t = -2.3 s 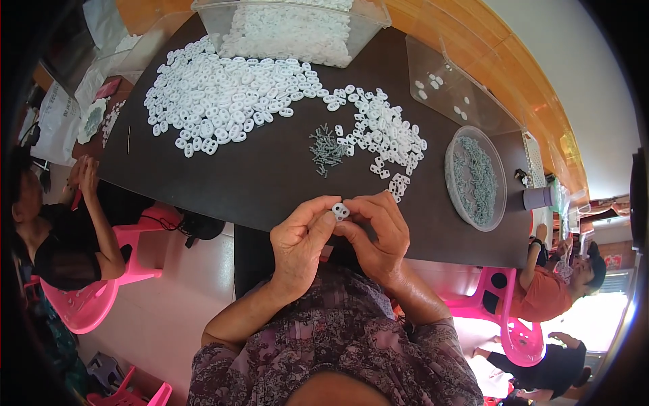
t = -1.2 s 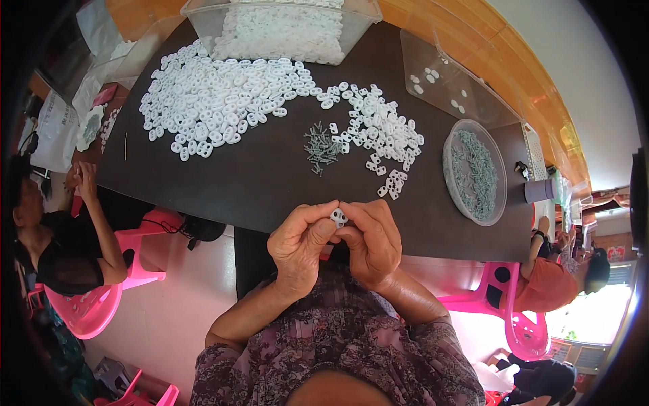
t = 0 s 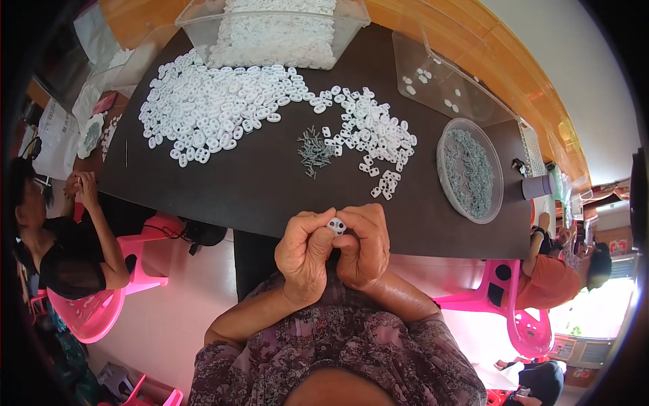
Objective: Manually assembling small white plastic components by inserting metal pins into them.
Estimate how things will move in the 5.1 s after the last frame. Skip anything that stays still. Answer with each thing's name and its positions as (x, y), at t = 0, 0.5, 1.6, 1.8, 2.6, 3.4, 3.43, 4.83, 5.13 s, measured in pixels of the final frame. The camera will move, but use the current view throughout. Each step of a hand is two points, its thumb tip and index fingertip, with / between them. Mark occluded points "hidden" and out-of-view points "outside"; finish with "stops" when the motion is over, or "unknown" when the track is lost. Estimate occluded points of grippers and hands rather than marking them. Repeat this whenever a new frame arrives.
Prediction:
white plastic toggle assembly: (337, 225) (337, 224) (385, 187) (400, 165) (392, 171) hidden hidden hidden hidden
left hand: (329, 232)/(331, 212) (331, 231)/(331, 215) (320, 207)/(321, 194) (304, 198)/(304, 187) (307, 199)/(310, 190) (303, 203)/(307, 193) (302, 203)/(306, 193) (299, 203)/(304, 191) (297, 202)/(300, 192)
right hand: (328, 231)/(342, 212) (331, 230)/(341, 213) (389, 192)/(393, 185) (404, 173)/(409, 162) (400, 177)/(401, 163) (437, 115)/(435, 101) (396, 161)/(390, 144) (279, 318)/(270, 319) (340, 199)/(336, 188)

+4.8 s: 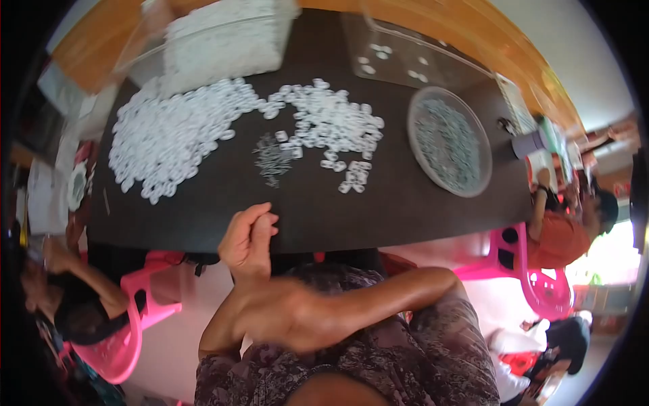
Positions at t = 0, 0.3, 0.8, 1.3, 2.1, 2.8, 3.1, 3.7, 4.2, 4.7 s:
small gray metal pin: hidden hidden hidden hidden hidden (295, 215) (296, 222) (334, 190) (331, 195) (330, 195)
left hand: (263, 217)/(266, 205) (259, 218)/(261, 207) (264, 218)/(266, 206) (263, 217)/(265, 206) (262, 217)/(265, 208) (286, 217)/(287, 209) (289, 212)/(298, 215) (261, 150)/(264, 144) (277, 134)/(270, 133) (285, 129)/(284, 130)
right hand: (262, 336)/(252, 339) (305, 203)/(296, 194) (300, 199)/(282, 186) (287, 184)/(286, 181) (295, 195)/(291, 189) (303, 214)/(304, 213) (304, 220)/(305, 216) (343, 192)/(346, 191) (338, 197)/(343, 194) (340, 196)/(343, 194)

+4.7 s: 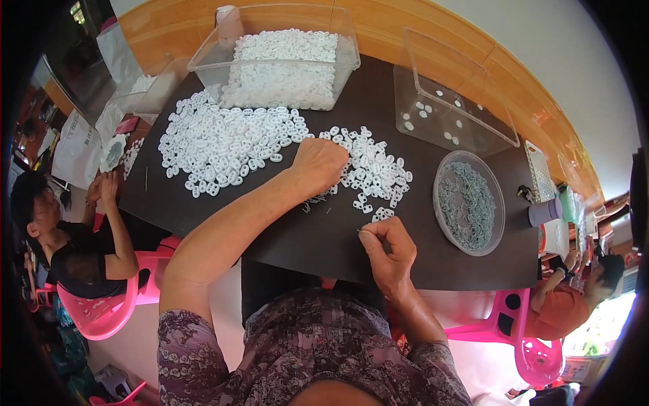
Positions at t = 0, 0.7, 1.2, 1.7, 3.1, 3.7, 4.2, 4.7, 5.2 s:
small gray metal pin: (358, 230) (349, 230) (335, 235) (327, 241) (323, 245) (325, 240) (327, 243) (327, 238) (329, 235)
white plastic toggle insert: hidden (327, 214) (320, 231) (320, 241) (318, 244) (317, 239) (319, 242) (320, 238) (323, 237)
white oval plastic shell: hidden hidden hidden hidden hidden hidden hidden (377, 206) (338, 230)
left hand: (330, 165)/(329, 165) (327, 220)/(321, 217) (320, 231)/(325, 228) (320, 240)/(325, 238) (318, 244)/(324, 241) (316, 240)/(323, 236) (318, 244)/(323, 237) (318, 240)/(325, 232) (322, 239)/(327, 230)
right hand: (366, 233)/(369, 232) (357, 233)/(360, 232) (343, 239)/(345, 237) (336, 242)/(336, 241) (330, 242)/(328, 246) (404, 206)/(405, 200) (418, 179)/(415, 175) (380, 206)/(379, 200) (345, 227)/(338, 221)

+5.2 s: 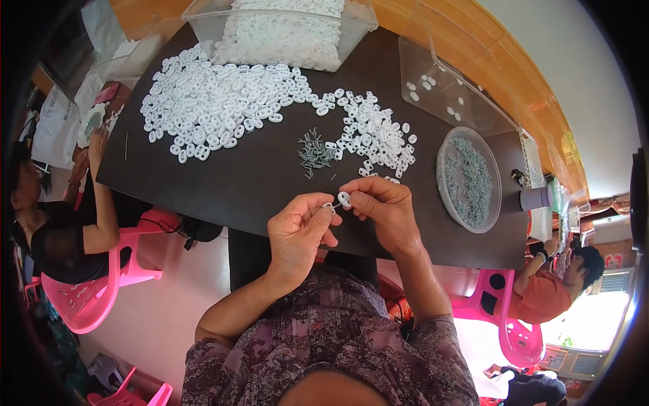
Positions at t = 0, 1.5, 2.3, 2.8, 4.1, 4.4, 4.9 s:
white plastic toggle insert: (329, 207) (325, 206) (328, 210) (326, 212) (320, 223) (323, 224) (387, 169)
white oval plastic shell: (345, 200) (332, 208) (334, 215) (332, 215) (324, 225) (327, 226) (390, 169)
left hand: (328, 209)/(332, 199) (321, 210)/(324, 194) (325, 219)/(327, 196) (323, 221)/(327, 201) (315, 228)/(318, 212) (318, 229)/(322, 216) (323, 202)/(327, 191)
right hand: (352, 197)/(345, 190) (330, 222)/(331, 198) (332, 228)/(335, 202) (331, 228)/(335, 206) (316, 233)/(328, 215) (321, 231)/(331, 214) (399, 176)/(402, 169)

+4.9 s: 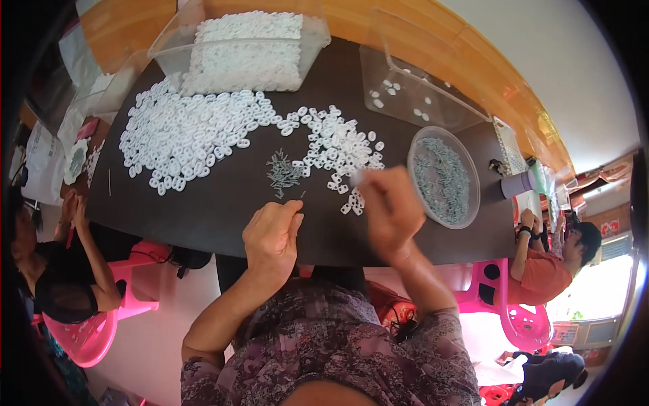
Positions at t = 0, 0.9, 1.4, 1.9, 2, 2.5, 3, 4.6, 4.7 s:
small gray metal pin: (302, 194) (302, 194) (302, 194) hidden hidden hidden (341, 215) (306, 232) (306, 232)
left hand: (297, 217)/(299, 207) (283, 183)/(285, 174) (283, 192)/(284, 186) (298, 211)/(299, 203) (310, 214)/(313, 206) (344, 210)/(345, 209) (317, 221)/(318, 208) (303, 233)/(304, 226) (304, 234)/(304, 227)
right hand: (367, 183)/(368, 176) (313, 198)/(310, 196) (330, 184)/(326, 178) (328, 183)/(324, 183) (340, 173)/(339, 171) (378, 182)/(379, 174) (345, 217)/(344, 211) (316, 233)/(315, 225) (316, 234)/(315, 225)

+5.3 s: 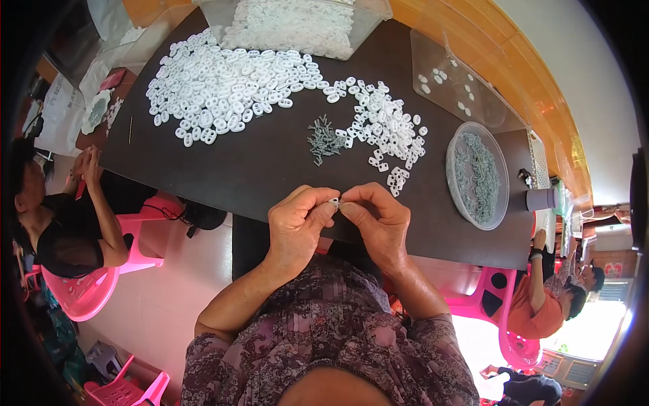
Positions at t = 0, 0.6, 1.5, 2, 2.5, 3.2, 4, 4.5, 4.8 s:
white oval plastic shell: hidden hidden (404, 153) (349, 183) (348, 185) (340, 185) (339, 188) (337, 188) (334, 192)
left hand: (334, 204)/(336, 195) (336, 201)/(339, 191) (334, 199)/(338, 188) (336, 193)/(340, 186) (333, 198)/(333, 183) (330, 199)/(330, 188) (328, 200)/(328, 189) (326, 199)/(327, 188) (326, 199)/(325, 184)
right hand: (346, 205)/(347, 197) (382, 181)/(381, 174) (406, 156)/(414, 151) (354, 193)/(360, 184) (355, 189)/(353, 176) (349, 190)/(347, 178) (348, 190)/(345, 179) (344, 190)/(343, 180) (342, 195)/(340, 184)

